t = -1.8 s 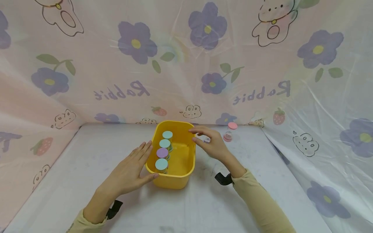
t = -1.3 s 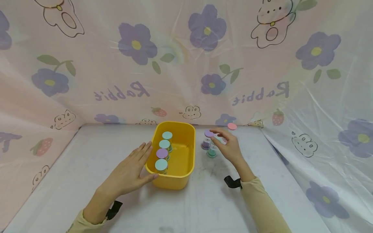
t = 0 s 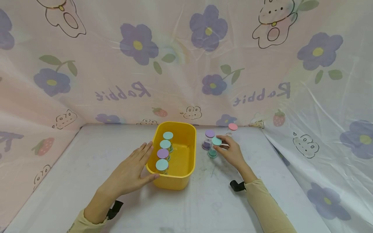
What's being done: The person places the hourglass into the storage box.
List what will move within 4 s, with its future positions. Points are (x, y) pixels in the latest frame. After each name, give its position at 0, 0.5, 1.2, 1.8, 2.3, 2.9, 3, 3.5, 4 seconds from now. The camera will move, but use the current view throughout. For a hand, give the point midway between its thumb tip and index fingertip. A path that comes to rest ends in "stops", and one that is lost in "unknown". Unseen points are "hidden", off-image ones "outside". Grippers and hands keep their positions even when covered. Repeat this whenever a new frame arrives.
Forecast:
teal hourglass: (214, 148) (215, 148) (213, 142) (210, 132) (200, 127) (186, 131) (184, 132) (182, 136) (180, 140)
right hand: (217, 142) (217, 143) (217, 137) (214, 125) (203, 120) (187, 125) (186, 127) (182, 132) (180, 135)

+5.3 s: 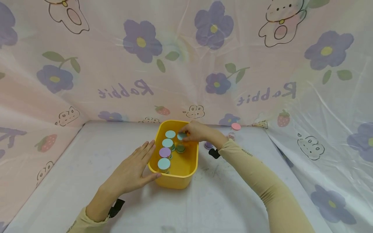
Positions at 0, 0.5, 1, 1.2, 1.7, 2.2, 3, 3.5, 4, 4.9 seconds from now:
purple hourglass: (209, 144) (209, 144) (209, 144) (209, 144) (209, 144) (209, 144) (212, 140) (212, 141) (214, 138) (214, 133)
right hand: (181, 138) (184, 134) (195, 126) (203, 122) (214, 125) (214, 132) (214, 134) (214, 134) (215, 130) (215, 121)

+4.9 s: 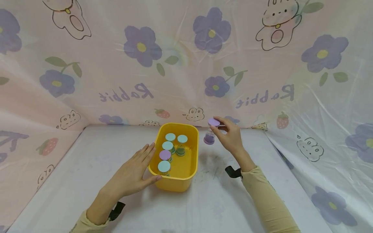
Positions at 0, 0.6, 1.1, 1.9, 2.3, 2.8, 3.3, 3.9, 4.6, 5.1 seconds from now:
purple hourglass: (211, 131) (204, 128) (195, 131) (182, 142) (181, 146) (179, 150) (178, 153) stops
right hand: (214, 123) (207, 121) (198, 123) (182, 138) (180, 143) (179, 147) (178, 150) (178, 151) (178, 148) (192, 136)

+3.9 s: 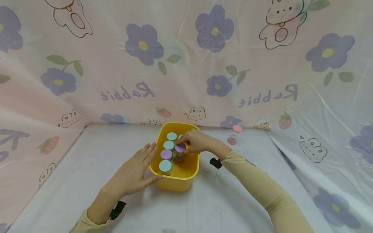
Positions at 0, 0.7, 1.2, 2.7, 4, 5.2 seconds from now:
pink hourglass: (235, 135) (235, 135) (235, 135) (234, 135) (234, 137) (218, 132)
right hand: (179, 151) (179, 148) (193, 136) (239, 128) (238, 130) (221, 124)

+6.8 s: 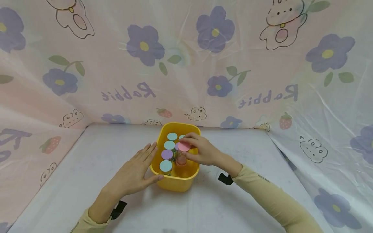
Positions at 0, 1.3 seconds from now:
pink hourglass: (182, 153) (178, 163)
right hand: (183, 149) (178, 161)

